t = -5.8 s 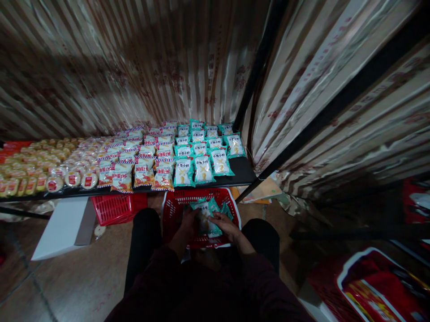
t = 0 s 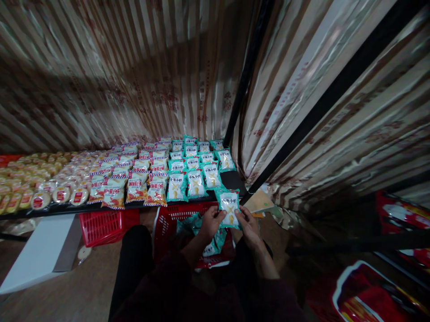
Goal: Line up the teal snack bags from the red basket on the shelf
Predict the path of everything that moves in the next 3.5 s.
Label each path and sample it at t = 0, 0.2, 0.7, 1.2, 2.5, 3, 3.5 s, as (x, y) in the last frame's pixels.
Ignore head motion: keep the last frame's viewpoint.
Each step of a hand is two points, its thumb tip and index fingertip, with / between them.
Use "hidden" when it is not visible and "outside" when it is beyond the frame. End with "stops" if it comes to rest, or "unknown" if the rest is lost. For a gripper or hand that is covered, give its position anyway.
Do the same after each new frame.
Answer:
teal snack bag: (229, 208) (232, 197) (236, 178) (235, 166) (230, 166) stops
left hand: (228, 212)/(225, 210) (232, 201)/(228, 200) (231, 182)/(230, 183) (229, 175)/(228, 169) (232, 169)/(228, 167) (232, 173)/(231, 169) (234, 175)/(234, 171)
right hand: (235, 211)/(235, 207) (239, 200)/(239, 197) (236, 182)/(245, 174) (235, 171)/(243, 163) (234, 171)/(236, 161) stops

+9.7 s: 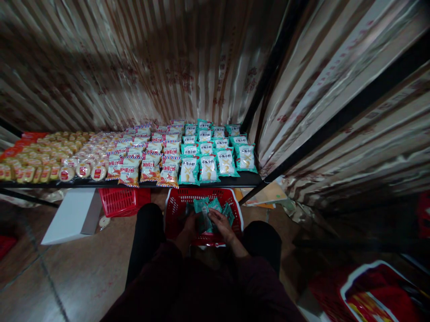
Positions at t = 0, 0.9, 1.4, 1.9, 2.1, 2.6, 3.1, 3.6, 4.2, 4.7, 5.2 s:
teal snack bag: (204, 216) (209, 214) (214, 216) (227, 208) (233, 205) (240, 181) (249, 169) (252, 163) (251, 161) stops

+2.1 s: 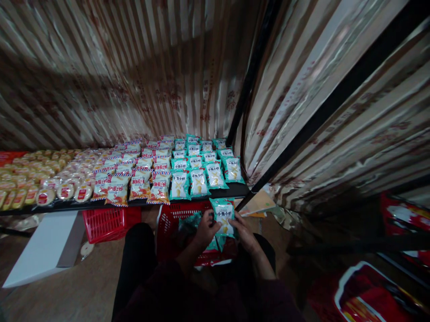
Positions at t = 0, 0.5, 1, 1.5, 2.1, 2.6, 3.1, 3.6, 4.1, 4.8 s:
teal snack bag: (224, 217) (229, 193) (236, 180) (238, 174) stops
left hand: (222, 225)/(215, 213) (229, 201)/(221, 191) (234, 187)/(227, 179) (234, 182)/(230, 175) (237, 181)/(232, 172) (237, 182)/(229, 172) (237, 175)/(230, 169) (236, 174)/(230, 169) (236, 175)/(231, 171) (226, 176)/(225, 169)
right hand: (228, 219)/(225, 209) (236, 197)/(240, 188) (241, 189)/(245, 180) (240, 185)/(245, 176) (239, 183)/(246, 173) (238, 183)/(246, 173) (237, 177)/(246, 169) (236, 176)/(244, 168) (236, 177)/(243, 168) (240, 177)/(246, 166)

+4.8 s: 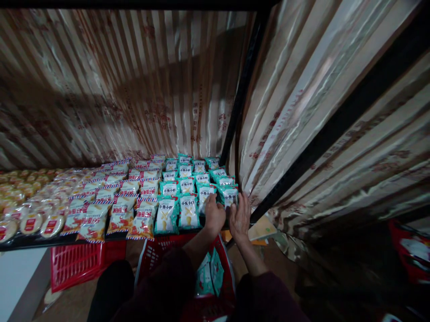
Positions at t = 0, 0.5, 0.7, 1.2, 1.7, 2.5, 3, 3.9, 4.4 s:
left hand: (218, 204)/(217, 194) (212, 173)/(212, 166) (213, 170)/(215, 164) (213, 170)/(218, 165) (215, 169)/(218, 165) (215, 178)/(216, 177) (231, 213)/(228, 196) (227, 208)/(227, 192) (233, 219)/(230, 199)
right hand: (234, 205)/(240, 193) (226, 169)/(222, 164) (222, 165)/(219, 163) (219, 164)/(217, 164) (219, 163)/(215, 163) (237, 174)/(238, 171) (234, 186)/(238, 181) (231, 186)/(238, 181) (232, 194)/(237, 186)

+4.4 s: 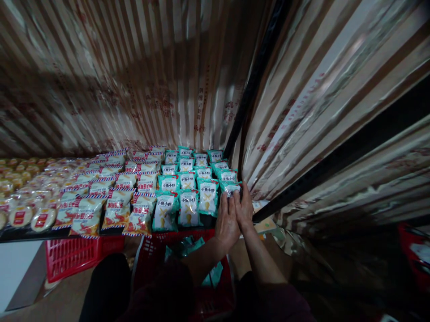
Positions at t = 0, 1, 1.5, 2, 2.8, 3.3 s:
teal snack bag: hidden (176, 258) (174, 259) (174, 259) (172, 267) (174, 269)
left hand: (236, 217)/(233, 196) (175, 273)/(179, 264) (175, 263)/(176, 256) unknown
right hand: (236, 191)/(241, 182) (182, 273)/(179, 264) (173, 271)/(173, 263) (171, 271)/(172, 260) (180, 259)/(181, 255) (185, 264)/(187, 258)

